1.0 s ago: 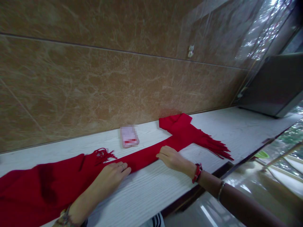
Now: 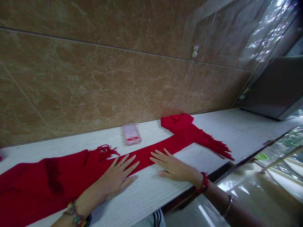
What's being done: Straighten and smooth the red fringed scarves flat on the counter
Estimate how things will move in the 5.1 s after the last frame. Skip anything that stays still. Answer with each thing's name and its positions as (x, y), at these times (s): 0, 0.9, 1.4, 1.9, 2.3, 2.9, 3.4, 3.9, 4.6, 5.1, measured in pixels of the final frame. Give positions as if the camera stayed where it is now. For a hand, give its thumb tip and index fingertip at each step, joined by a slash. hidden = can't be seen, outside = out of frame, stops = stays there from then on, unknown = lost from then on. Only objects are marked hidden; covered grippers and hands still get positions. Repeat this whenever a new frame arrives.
long red fringed scarf: (143, 157) (144, 156) (144, 156) (144, 157) (133, 164) (126, 164) (124, 164) (119, 165) stops
left hand: (135, 178)/(139, 164) (129, 176)/(135, 163) (127, 176)/(135, 164) (130, 177)/(135, 164) (109, 179)/(126, 171) (105, 178)/(108, 177) (105, 179)/(106, 179) (62, 199)/(74, 188) (48, 208)/(69, 186) (74, 198)/(83, 195)
right hand: (159, 173)/(151, 156) (169, 153)/(165, 144) (165, 150)/(159, 143) (163, 147)/(157, 139) (134, 167)/(128, 158) (125, 179)/(125, 172) (119, 176)/(121, 174) (114, 176)/(114, 179) (113, 180)/(113, 182) (113, 183)/(110, 184)

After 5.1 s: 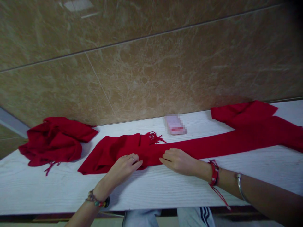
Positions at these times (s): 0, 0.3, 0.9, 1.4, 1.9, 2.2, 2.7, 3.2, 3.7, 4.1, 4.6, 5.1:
long red fringed scarf: (168, 151) (168, 150) (175, 150) (188, 147) (189, 145) (189, 144) (190, 141) (234, 109) (269, 101) (265, 114) (260, 116) (260, 121)
left hand: (137, 164)/(142, 164) (136, 166)/(151, 166) (165, 161)/(170, 150) (175, 146)/(179, 145) (185, 141)/(184, 141) (184, 139)/(186, 138) (187, 136)/(187, 134) (235, 101)/(234, 95) (271, 92)/(276, 86) (271, 105)/(274, 102) (263, 106)/(261, 105) (258, 116)/(251, 107)
right hand: (164, 162)/(161, 162) (164, 167)/(158, 165) (186, 172)/(176, 154) (213, 159)/(204, 151) (200, 160)/(195, 159) (199, 156)/(199, 158) (197, 152)/(194, 152) (258, 117)/(248, 115) outside/(290, 104) outside/(293, 115) (298, 118)/(289, 109) (296, 124)/(285, 115)

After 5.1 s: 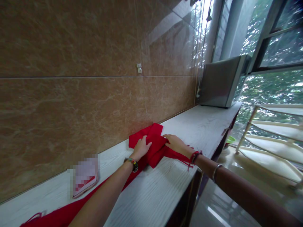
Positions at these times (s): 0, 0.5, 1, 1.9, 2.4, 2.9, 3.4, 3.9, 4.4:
long red fringed scarf: (154, 146) (146, 148) (145, 158) (124, 178) (118, 183) (125, 176) (126, 178) (126, 180) (105, 202)
left hand: (151, 143)/(148, 136) (141, 146)/(142, 146) (144, 152)/(143, 147) (146, 161)/(145, 150) (129, 187)/(136, 175) (119, 180)/(131, 164) (121, 190)/(133, 182) (116, 196)/(127, 184) (95, 220)/(103, 197)
right hand: (167, 142)/(162, 137) (167, 141)/(162, 138) (167, 143)/(159, 139) (156, 149)/(152, 142) (155, 163)/(148, 160) unknown

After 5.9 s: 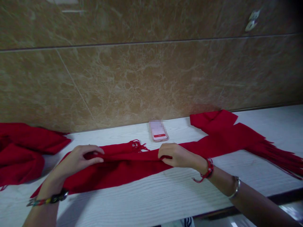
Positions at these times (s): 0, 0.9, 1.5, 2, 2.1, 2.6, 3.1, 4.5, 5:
long red fringed scarf: (149, 161) (152, 160) (152, 157) (154, 157) (154, 157) (154, 158) (156, 157) (150, 158) (148, 159)
left hand: (104, 159)/(103, 157) (120, 162)/(118, 162) (120, 163)/(125, 147) (117, 164)/(123, 165) (116, 162)/(121, 164) (129, 160)/(133, 153) (135, 166)/(137, 149) (132, 164)/(135, 152) (134, 174)/(134, 152)
right hand: (162, 158)/(158, 162) (167, 148)/(166, 148) (167, 149)/(160, 142) (173, 157)/(168, 160) (173, 156)/(168, 159) (164, 160)/(156, 149) (175, 153)/(167, 143) (148, 167)/(143, 153) (147, 171)/(139, 164)

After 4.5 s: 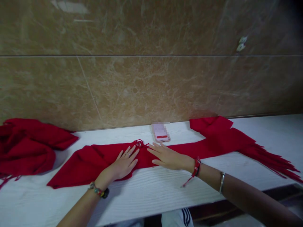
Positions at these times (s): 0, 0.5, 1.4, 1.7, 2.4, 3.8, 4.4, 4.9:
left hand: (137, 160)/(139, 151) (140, 169)/(139, 150) (131, 169)/(133, 171) (138, 163)/(141, 156) (129, 158)/(130, 146) (66, 159)/(78, 154) (86, 170)/(92, 170) (84, 172)/(90, 170)
right hand: (152, 163)/(147, 151) (151, 167)/(144, 161) (153, 166)/(149, 165) (151, 171)/(143, 161) (152, 170)/(144, 157) (132, 173)/(124, 165) (134, 172)/(124, 171) (135, 172)/(123, 172)

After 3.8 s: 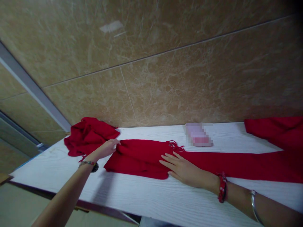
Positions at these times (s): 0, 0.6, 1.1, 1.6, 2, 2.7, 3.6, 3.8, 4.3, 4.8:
long red fringed scarf: (189, 163) (191, 162) (192, 162) (191, 161) (192, 162) (194, 161) (221, 160) (216, 159) (201, 157) (200, 157)
left hand: (114, 148)/(121, 145) (128, 160)/(132, 160) (127, 162)/(131, 160) (121, 152)/(122, 148) (131, 156)/(135, 149) unknown
right hand: (168, 172)/(159, 163) (170, 172)/(159, 169) (171, 172)/(159, 169) (172, 169)/(160, 165) (172, 168)/(160, 162) (171, 168)/(160, 162) (269, 172)/(243, 157) (237, 171)/(222, 162) (201, 168)/(198, 167) (213, 170)/(201, 162)

